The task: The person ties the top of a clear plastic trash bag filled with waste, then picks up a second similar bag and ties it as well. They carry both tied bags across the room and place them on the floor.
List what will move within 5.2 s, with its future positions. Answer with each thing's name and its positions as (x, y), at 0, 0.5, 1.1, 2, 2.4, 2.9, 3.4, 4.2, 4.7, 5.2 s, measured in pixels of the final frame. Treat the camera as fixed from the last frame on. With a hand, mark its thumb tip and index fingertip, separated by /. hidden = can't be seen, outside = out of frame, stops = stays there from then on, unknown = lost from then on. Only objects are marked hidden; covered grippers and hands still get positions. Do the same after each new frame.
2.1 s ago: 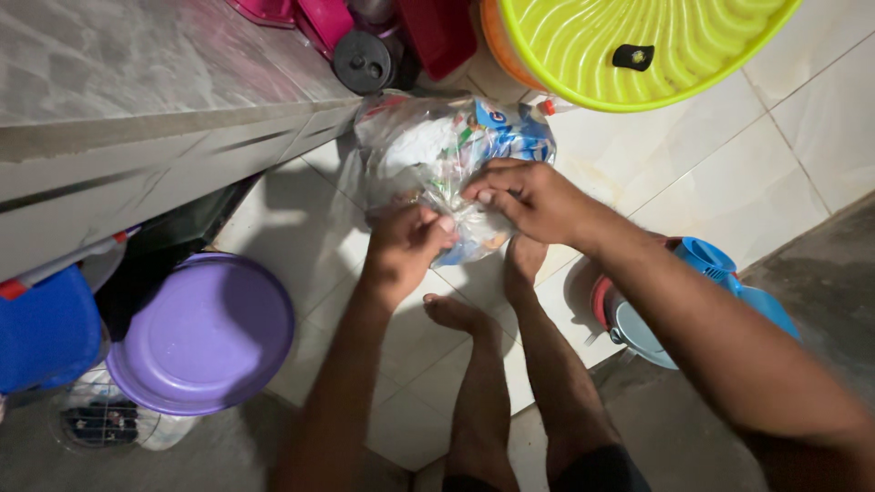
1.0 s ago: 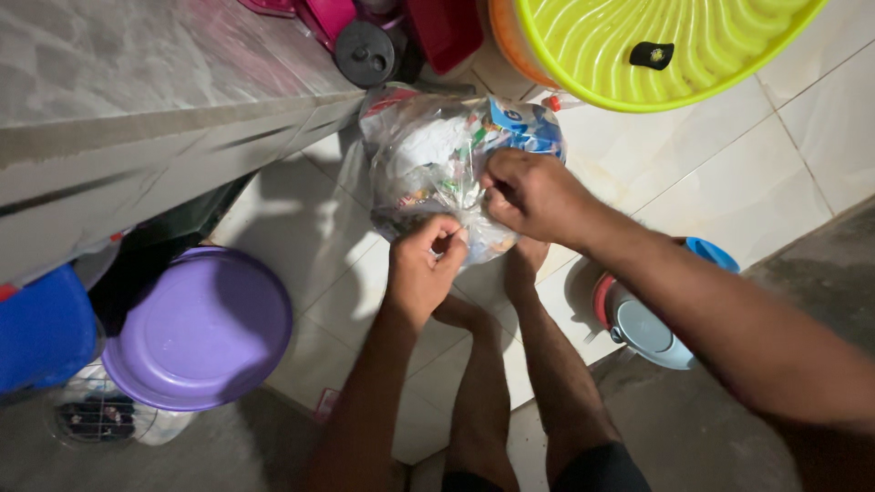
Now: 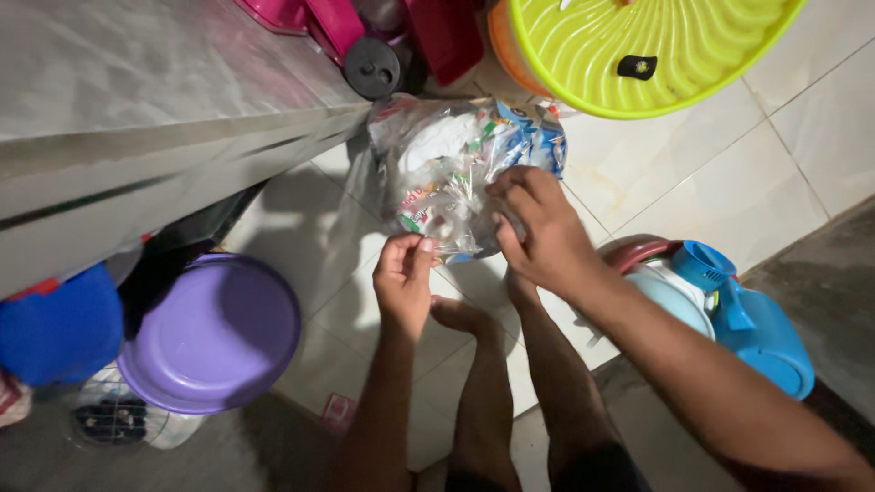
clear trash bag with white and blue waste: (468, 172) (465, 165) (458, 205) outside outside hidden hidden hidden hidden hidden
left hand: (427, 242)/(422, 239) (456, 238)/(454, 204) (441, 284)/(441, 284) unknown
right hand: (504, 223)/(496, 195) (496, 230)/(482, 170) (455, 302)/(461, 286) unknown

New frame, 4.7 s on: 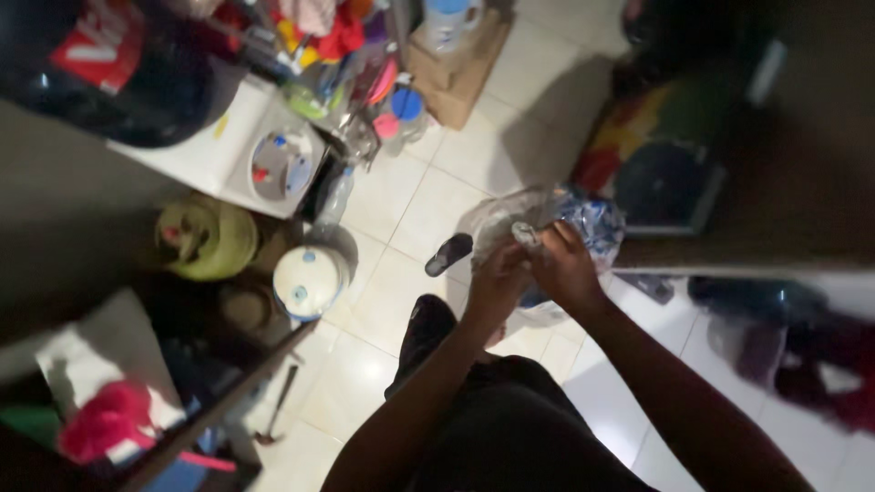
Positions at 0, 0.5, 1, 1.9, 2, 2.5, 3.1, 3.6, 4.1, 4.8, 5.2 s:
clear trash bag with white and blue waste: (539, 246) (454, 181) (427, 174) (414, 174) stops
left hand: (525, 269)/(525, 248) (477, 176)/(473, 163) (433, 170)/(420, 164) (429, 182)/(419, 192) (430, 183)/(419, 194) (459, 182)/(449, 184) (549, 39)/(544, 33) outside outside outside outside
right hand: (530, 251)/(529, 239) (463, 159)/(456, 145) (429, 161)/(423, 154) (432, 144)/(418, 126) (435, 141)/(422, 121) (491, 128)/(489, 121) (597, 37)/(597, 33) outside outside outside outside

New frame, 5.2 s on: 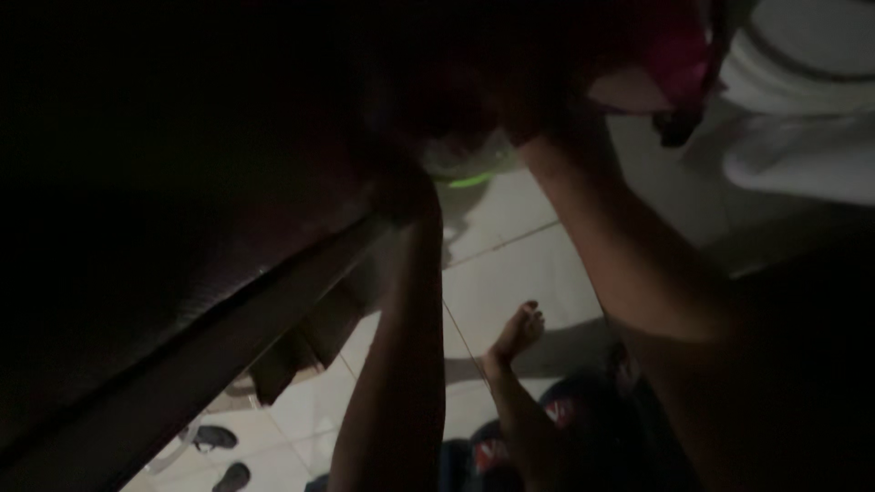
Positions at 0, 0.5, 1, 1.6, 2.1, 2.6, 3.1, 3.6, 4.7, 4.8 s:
clear trash bag with red wrappers: (458, 120) (452, 131) (457, 110) (451, 144) (452, 216) (517, 375) outside hidden outside outside
left hand: (391, 121)/(395, 108) (373, 180)/(382, 163) (389, 186)/(397, 171) (379, 227)/(399, 211) (321, 370)/(330, 354) (242, 438)/(244, 406) outside unknown
right hand: (466, 39)/(469, 18) (488, 58)/(490, 35) (497, 68)/(498, 46) (481, 39)/(477, 18) (647, 42)/(647, 53) outside unknown

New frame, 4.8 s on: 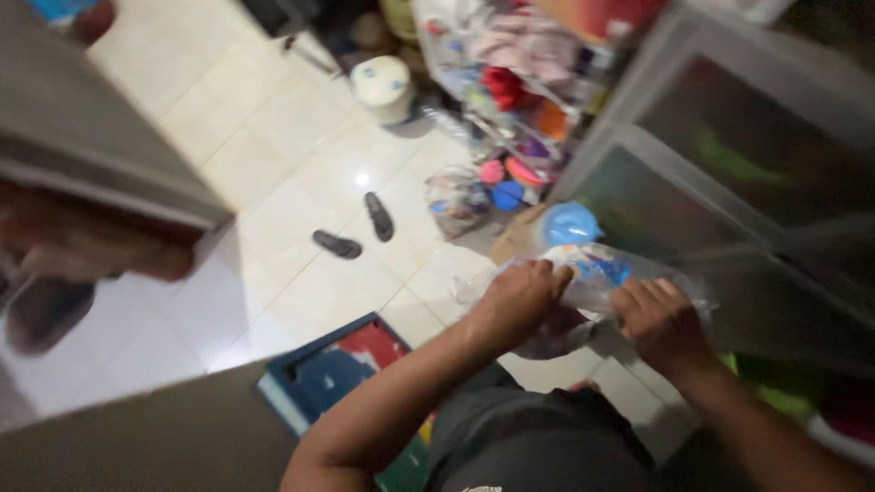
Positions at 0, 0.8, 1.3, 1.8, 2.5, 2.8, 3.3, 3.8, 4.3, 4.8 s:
clear trash bag with red wrappers: (581, 294) (392, 161) (298, 158) (244, 47) (307, 65) (311, 94) (325, 119) (381, 157) (396, 162) (397, 154)
left hand: (561, 308)/(559, 284) (388, 172)/(379, 157) (275, 146)/(275, 131) (212, 95)/(214, 73) (261, 63)/(263, 59) (273, 70)/(283, 64) (305, 104)/(313, 115) (347, 149)/(352, 152) (364, 141)/(366, 143) (368, 145)/(365, 147)
right hand: (629, 309)/(627, 303) (459, 158)/(430, 144) (331, 107)/(315, 99) (280, 38)/(261, 23) (360, 53)/(354, 49) (360, 100)/(366, 97) (326, 142)/(337, 143) (393, 176)/(390, 174) (411, 189)/(409, 187) (405, 171)/(406, 168)

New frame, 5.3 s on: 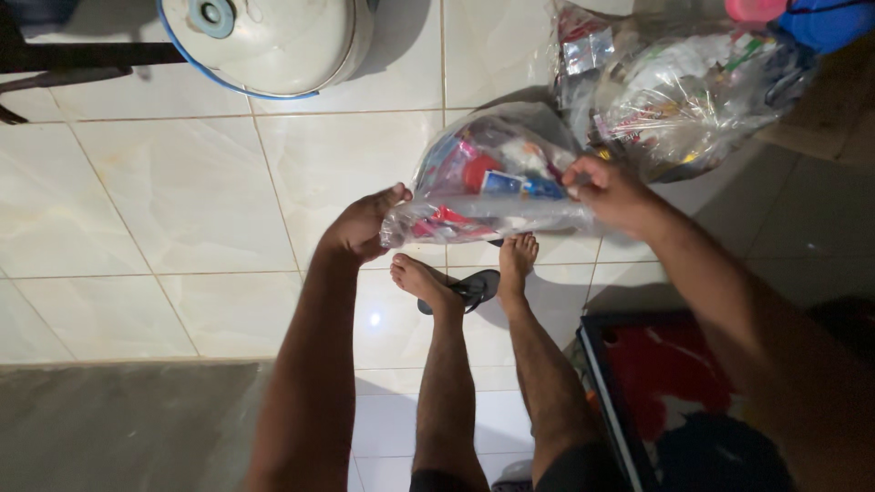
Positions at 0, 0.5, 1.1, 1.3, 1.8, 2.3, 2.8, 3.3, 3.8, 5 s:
clear trash bag with red wrappers: (492, 178) (497, 195) (497, 184) (489, 181) (492, 180) (475, 193) (469, 140) (467, 138) (469, 136) (463, 123)
left hand: (400, 178)/(415, 196) (405, 238)/(406, 228) (402, 199)/(403, 201) (399, 191)/(412, 208) (406, 225)/(401, 224) (403, 196)/(412, 192) (404, 194)/(405, 163) (417, 175)/(407, 163) (407, 155)/(406, 142) (477, 107)/(484, 89)
right hand: (578, 193)/(569, 184) (590, 229)/(581, 213) (600, 190)/(587, 184) (580, 221)/(575, 199) (573, 201)/(571, 200) (567, 197)/(555, 180) (546, 201)/(542, 187) (549, 157)/(548, 153) (543, 167)/(538, 137) (491, 140)/(480, 130)

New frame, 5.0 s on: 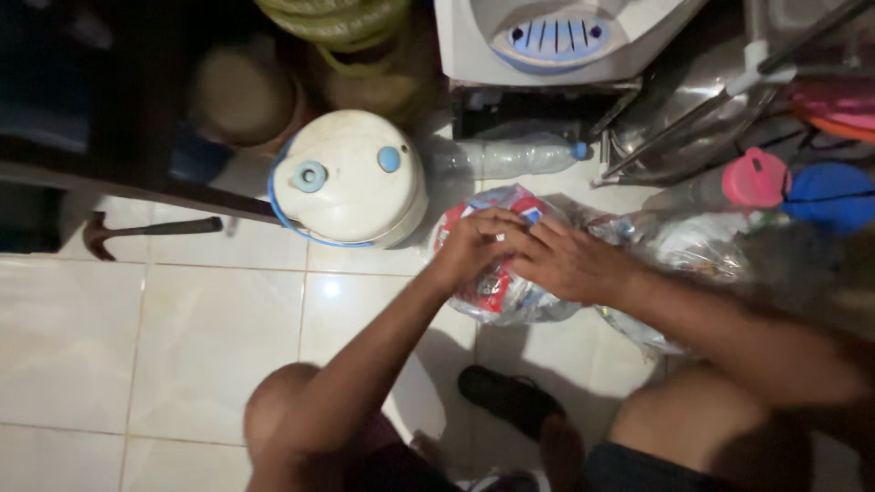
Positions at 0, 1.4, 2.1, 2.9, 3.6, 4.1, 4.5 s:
clear trash bag with red wrappers: (503, 260) (507, 277) (504, 286) (501, 289) (508, 273) (519, 270) (511, 275)
left hand: (516, 251)/(523, 235) (521, 232)/(511, 233) (521, 263)/(518, 240) (510, 284)/(516, 264) (524, 291)/(523, 285) (516, 277)/(512, 277) (503, 289)/(501, 284)
right hand: (532, 273)/(521, 262) (555, 264)/(549, 258) (533, 242)/(537, 247) (538, 271)/(536, 273) (547, 269)/(553, 273) (543, 267)/(527, 254) (548, 293)/(544, 281)

